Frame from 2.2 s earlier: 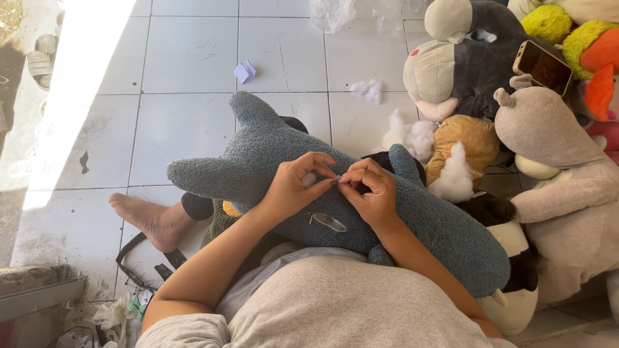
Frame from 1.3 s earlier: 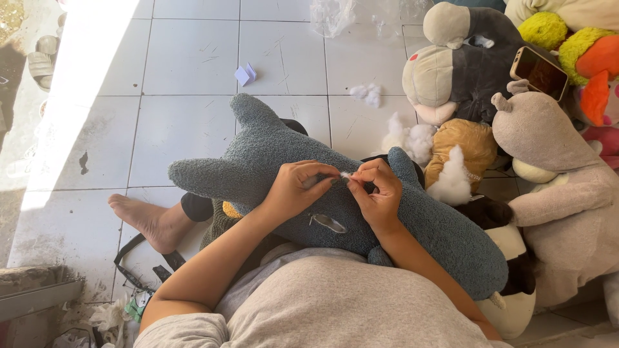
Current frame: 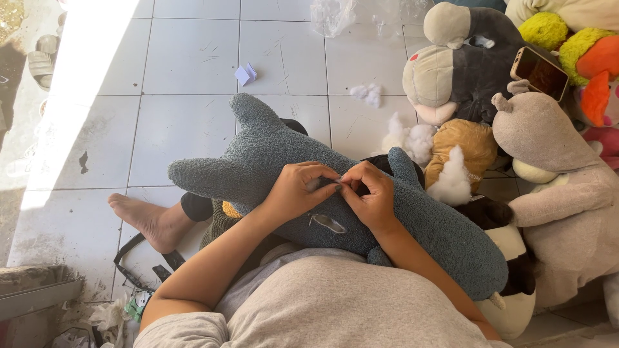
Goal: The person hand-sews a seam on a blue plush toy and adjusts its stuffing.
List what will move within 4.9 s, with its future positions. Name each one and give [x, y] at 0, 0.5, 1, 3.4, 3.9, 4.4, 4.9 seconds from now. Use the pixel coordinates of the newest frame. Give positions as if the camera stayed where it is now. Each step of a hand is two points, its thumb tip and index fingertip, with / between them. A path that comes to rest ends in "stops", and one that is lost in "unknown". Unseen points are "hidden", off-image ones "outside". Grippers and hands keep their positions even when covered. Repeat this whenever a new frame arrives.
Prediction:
smartphone in a cream case: [540, 73] [540, 73] [540, 73] hidden hidden hidden [601, 195]
small tuft of white stuffing: [329, 182] [315, 183] [313, 181] hidden hidden hidden hidden
blue plush shark: [353, 201] [353, 201] [353, 201] [324, 156] [333, 160] [352, 170] [357, 183]
left hand: [337, 185]/[340, 178] [333, 181]/[336, 176] [333, 200]/[340, 159] [330, 185]/[333, 165] [314, 179]/[316, 170] [312, 195]/[312, 186] [309, 203]/[311, 197]
right hand: [338, 180]/[340, 179] [336, 184]/[335, 173] [336, 192]/[338, 191] [498, 108]/[507, 103] unknown

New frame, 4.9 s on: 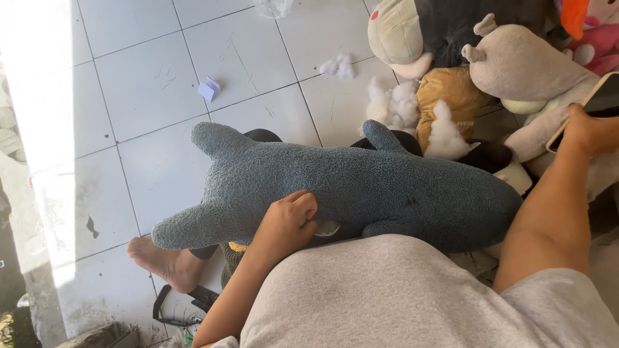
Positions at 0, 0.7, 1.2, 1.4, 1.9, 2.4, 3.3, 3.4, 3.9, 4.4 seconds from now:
smartphone in a cream case: [594, 108] [609, 104] [565, 170] stops
small tuft of white stuffing: hidden hidden [296, 210] [292, 211] [301, 198] [310, 196] [312, 185] [313, 191] [307, 199] [299, 208]
blue plush shark: [343, 189] [341, 193] [329, 206] [327, 213] [340, 209] stops
left hand: [303, 222]/[303, 219] [305, 226]/[302, 223] [306, 220]/[303, 211] [305, 228]/[301, 205] [313, 204]/[310, 189] [315, 202]/[313, 198] [312, 199]/[311, 192] [313, 199]/[311, 193] [316, 205]/[316, 200] [311, 213]/[312, 211]
right hand: [576, 102]/[596, 116] [573, 102]/[612, 99] [339, 239]/[317, 180] [315, 233]/[300, 181] [310, 200]/[306, 198] [324, 197]/[322, 185] [342, 167]/[341, 167] [339, 176]/[337, 164] [326, 194]/[327, 192] [337, 181]/[334, 158]

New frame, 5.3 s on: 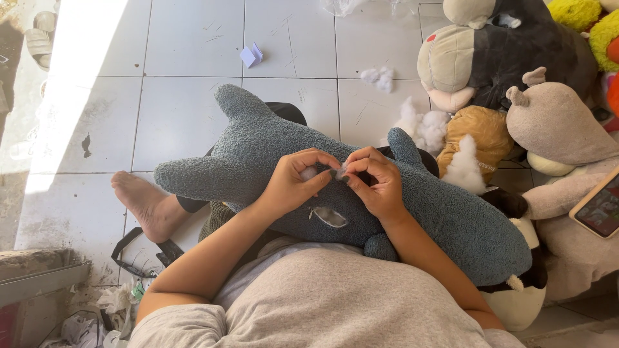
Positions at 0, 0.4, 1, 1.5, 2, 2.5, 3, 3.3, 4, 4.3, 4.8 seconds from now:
small tuft of white stuffing: [319, 173] [324, 173] [316, 172] [319, 173] [317, 174] [318, 177] [311, 172] [312, 174] [338, 173] [318, 174] [312, 171]
left hand: [331, 176]/[338, 167] [334, 173]/[339, 170] [333, 174]/[334, 159] [334, 170]/[338, 159] [331, 175]/[339, 170] [339, 180]/[342, 173] [328, 177]/[331, 166] [330, 179]/[332, 153] [332, 169]/[340, 171] [332, 175]/[340, 170] [328, 169]/[336, 164]
right hand: [342, 174]/[345, 173] [345, 173]/[345, 156] [339, 173]/[344, 175] [343, 173]/[349, 173] [340, 175]/[347, 170] [340, 176]/[347, 176] [338, 179]/[337, 174] [338, 176]/[340, 175] [344, 175]/[351, 175] [340, 178]/[347, 176] [337, 186]/[341, 180]

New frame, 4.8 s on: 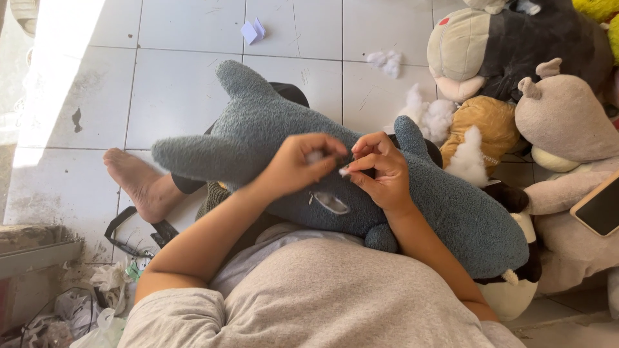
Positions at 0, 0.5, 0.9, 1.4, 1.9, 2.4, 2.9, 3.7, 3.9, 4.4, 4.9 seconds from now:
small tuft of white stuffing: [317, 158] [310, 132] [315, 146] [327, 160] [336, 150] [337, 154] [334, 146] [330, 143] [328, 144] [339, 150] [305, 131]
left hand: [334, 156]/[343, 151] [329, 132]/[335, 126] [310, 121]/[333, 120] [334, 170]/[346, 136] [333, 158]/[339, 148] [335, 160]/[340, 155] [333, 154]/[336, 148] [334, 150]/[336, 146] [333, 151]/[335, 146] [340, 153]/[338, 145] [317, 137]/[321, 131]
right hand: [342, 174]/[347, 168] [322, 179]/[332, 167] [322, 191]/[330, 159] [338, 161]/[339, 156] [361, 150]/[365, 150] [359, 150]/[359, 149] [346, 163]/[370, 124] [380, 138]/[381, 138] [402, 129]/[405, 124] [350, 158]/[346, 134] [377, 136]/[379, 136]

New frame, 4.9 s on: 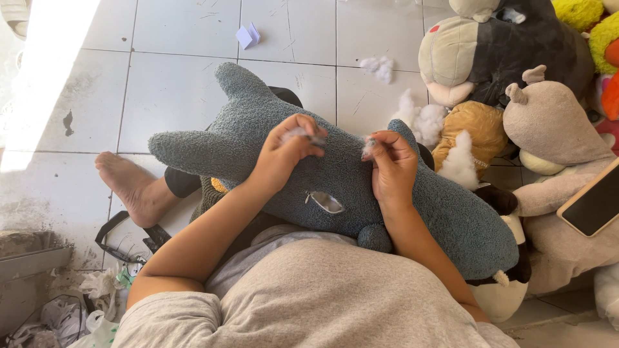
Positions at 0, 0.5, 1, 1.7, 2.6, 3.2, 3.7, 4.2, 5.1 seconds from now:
small tuft of white stuffing: [300, 135] [307, 151] [325, 156] [316, 156] [312, 155] stops
left hand: [312, 141]/[316, 135] [333, 158]/[332, 148] [335, 153]/[341, 149] [335, 156]/[341, 152] [332, 156]/[341, 149] [334, 154]/[340, 153] [331, 156]/[341, 146] [335, 166]/[340, 137] [335, 156]/[343, 150]
right hand: [370, 140]/[372, 140] [357, 146]/[360, 145] [352, 156]/[348, 148] [342, 159]/[349, 161] [340, 160]/[345, 159] [332, 171]/[341, 151] [340, 163]/[343, 161] [342, 160]/[347, 161] [345, 155]/[347, 156]

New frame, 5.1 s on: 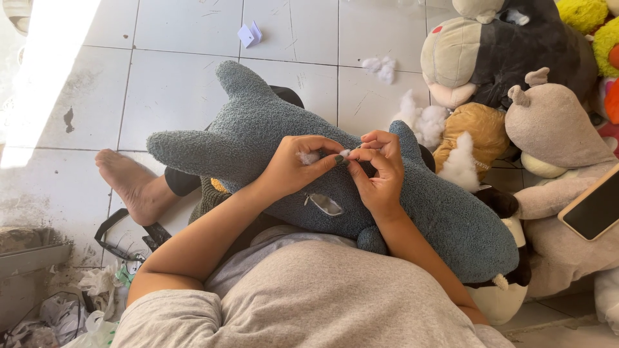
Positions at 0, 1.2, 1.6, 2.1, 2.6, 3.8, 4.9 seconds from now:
left hand: [339, 156]/[346, 151] [339, 162]/[344, 150] [334, 159]/[341, 153] [335, 163]/[341, 163] stops
right hand: [348, 156]/[350, 156] [348, 155]/[349, 152] [344, 160]/[346, 155] [340, 166]/[341, 163] [344, 161]/[347, 162] stops

